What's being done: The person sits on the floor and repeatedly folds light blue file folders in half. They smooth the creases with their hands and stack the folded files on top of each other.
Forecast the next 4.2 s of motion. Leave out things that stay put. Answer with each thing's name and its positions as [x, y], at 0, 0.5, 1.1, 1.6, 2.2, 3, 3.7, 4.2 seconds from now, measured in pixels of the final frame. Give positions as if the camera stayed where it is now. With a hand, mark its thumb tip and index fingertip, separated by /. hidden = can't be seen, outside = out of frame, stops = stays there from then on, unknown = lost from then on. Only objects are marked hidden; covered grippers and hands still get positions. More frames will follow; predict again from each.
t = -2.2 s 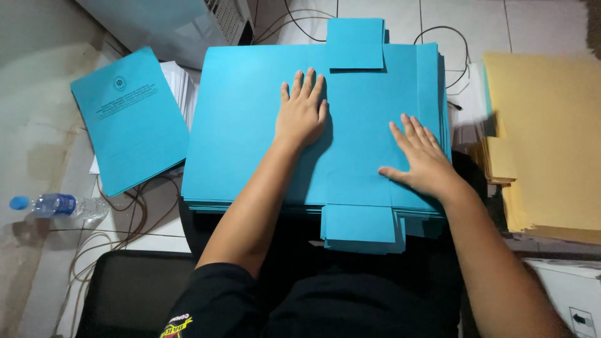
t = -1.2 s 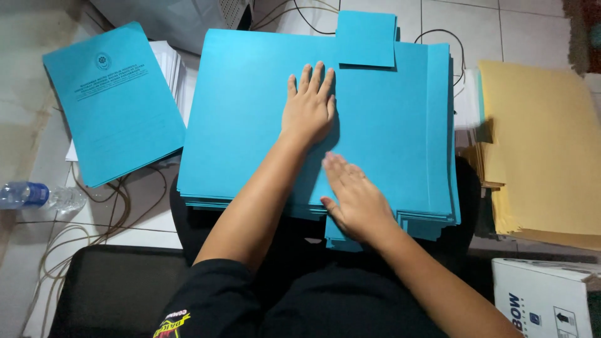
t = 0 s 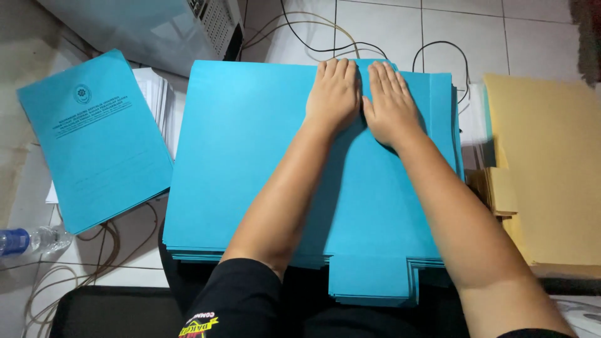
light blue file folder: [315, 155] [317, 157] [315, 161] [315, 167] [322, 171] [324, 162] [315, 165] [322, 168]
left hand: [358, 80]/[352, 71] [353, 76]/[348, 77] [335, 107]/[325, 78] [257, 141]/[244, 117] [214, 190]/[182, 168] [304, 272]/[307, 223] [307, 276]/[309, 219] [311, 246]/[304, 206]
right hand: [364, 96]/[372, 65] [375, 76]/[378, 73] [393, 114]/[421, 91] [429, 226]/[453, 198] [403, 286]/[406, 231] [286, 81]/[309, 83] [404, 187]/[421, 155] [303, 161]/[304, 127]

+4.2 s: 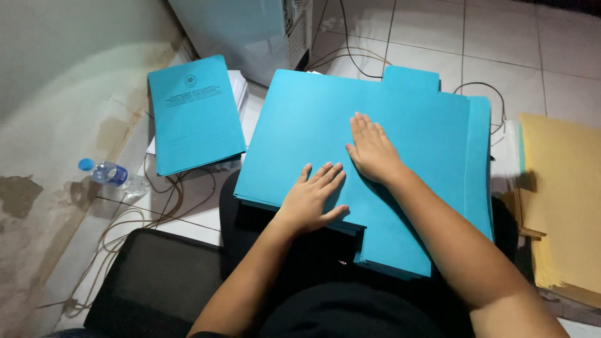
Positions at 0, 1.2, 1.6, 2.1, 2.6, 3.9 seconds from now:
light blue file folder: [196, 114] [195, 110] [194, 109] [183, 114] [186, 87] [360, 150]
left hand: [347, 208]/[346, 174] [243, 153]/[238, 138] [246, 154]/[243, 145] [209, 163]/[212, 149] [175, 112]/[172, 109] [358, 171]/[362, 141]
right hand: [348, 147]/[353, 121] [304, 160]/[307, 133] [304, 159]/[308, 132] [304, 159]/[308, 133] [303, 161]/[306, 135] [464, 192]/[478, 175]

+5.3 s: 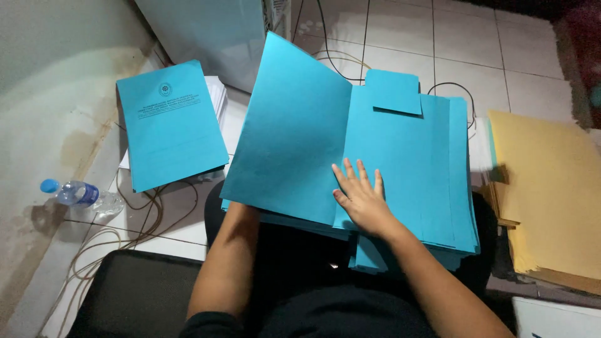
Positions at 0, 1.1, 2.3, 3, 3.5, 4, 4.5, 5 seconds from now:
left hand: [266, 136]/[280, 121] [353, 140]/[357, 121] [368, 149]/[369, 126] [360, 139]/[360, 118] [362, 142]/[360, 121] [365, 141]/[360, 120] [365, 142]/[357, 119] [363, 140]/[355, 115]
right hand: [333, 192]/[332, 167] [379, 196]/[390, 168] [448, 181]/[434, 157] [420, 152]/[432, 125] [396, 253]/[407, 190] [370, 263]/[366, 204] [377, 194]/[388, 158] [361, 110]/[379, 85]

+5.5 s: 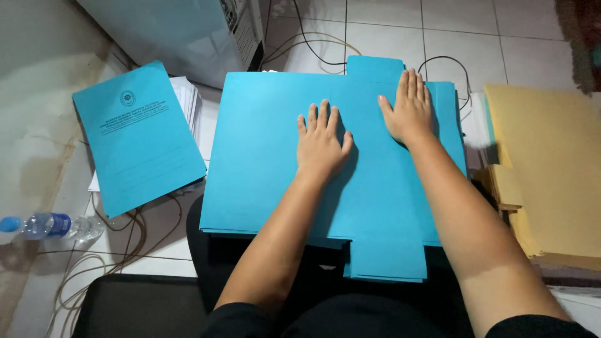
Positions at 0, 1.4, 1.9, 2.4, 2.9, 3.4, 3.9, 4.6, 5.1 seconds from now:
left hand: [349, 135]/[335, 110] [344, 138]/[331, 104] [345, 137]/[330, 109] [356, 122]/[339, 95] [352, 106]/[338, 78] [346, 146]/[342, 117] [349, 141]/[337, 113] [345, 140]/[327, 111] [365, 211]/[359, 179]
right hand: [380, 97]/[404, 75] [333, 102]/[340, 73] [392, 127]/[422, 106] [393, 128]/[426, 107] [391, 126]/[424, 105] [348, 218]/[358, 182] [395, 114]/[433, 92] [386, 94]/[424, 81] [400, 135]/[436, 120]

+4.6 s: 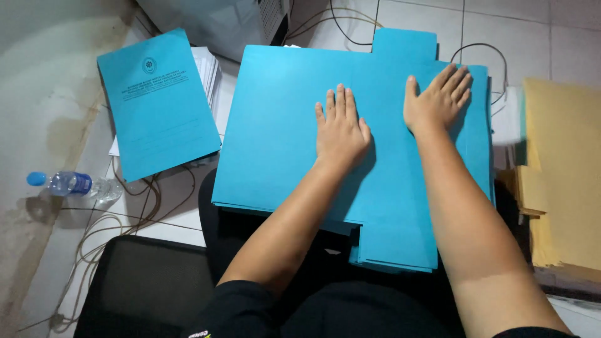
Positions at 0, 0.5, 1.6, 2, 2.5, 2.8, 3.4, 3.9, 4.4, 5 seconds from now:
light blue file folder: [357, 136] [358, 140] [359, 136] [361, 143] [358, 137] [362, 133] [357, 145] [353, 144] [355, 143] [460, 154]
light blue file folder: [159, 103] [159, 103] [159, 103] [159, 103] [159, 103] [159, 103] [160, 103] [163, 101] [165, 103] [342, 96]
left hand: [363, 122]/[348, 90] [376, 197]/[374, 163] [379, 142]/[377, 114] [369, 156]/[374, 129] [377, 161]/[377, 129] [359, 158]/[358, 126] [212, 139]/[201, 129] [212, 153]/[203, 142] [204, 169]/[193, 142] [403, 214]/[420, 207]
right hand: [413, 76]/[456, 64] [423, 121]/[463, 108] [421, 122]/[457, 103] [360, 229]/[378, 186] [397, 97]/[438, 73] [355, 79]/[384, 48] [301, 149]/[310, 115] [300, 148]/[310, 114] [302, 147]/[310, 114] [414, 164]/[406, 150]

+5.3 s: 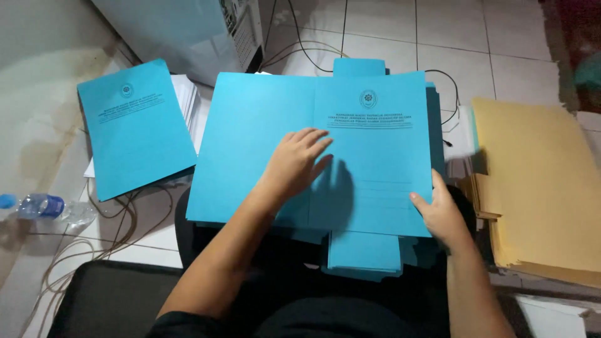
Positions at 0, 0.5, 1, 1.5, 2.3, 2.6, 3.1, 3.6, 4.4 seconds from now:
left hand: [328, 158]/[332, 141] [317, 165]/[319, 134] [316, 166]/[317, 132] [314, 166]/[316, 133] [309, 165]/[310, 132] [309, 170]/[310, 138] [305, 165]/[308, 137] [310, 165]/[310, 136] [300, 158]/[306, 132]
right hand: [415, 192]/[422, 165] [416, 193]/[434, 160] [409, 202]/[431, 166] [412, 202]/[430, 175] [404, 171]/[425, 167] [404, 170]/[423, 167] [408, 167]/[422, 159] [401, 200]/[422, 183] [334, 171]/[328, 151]

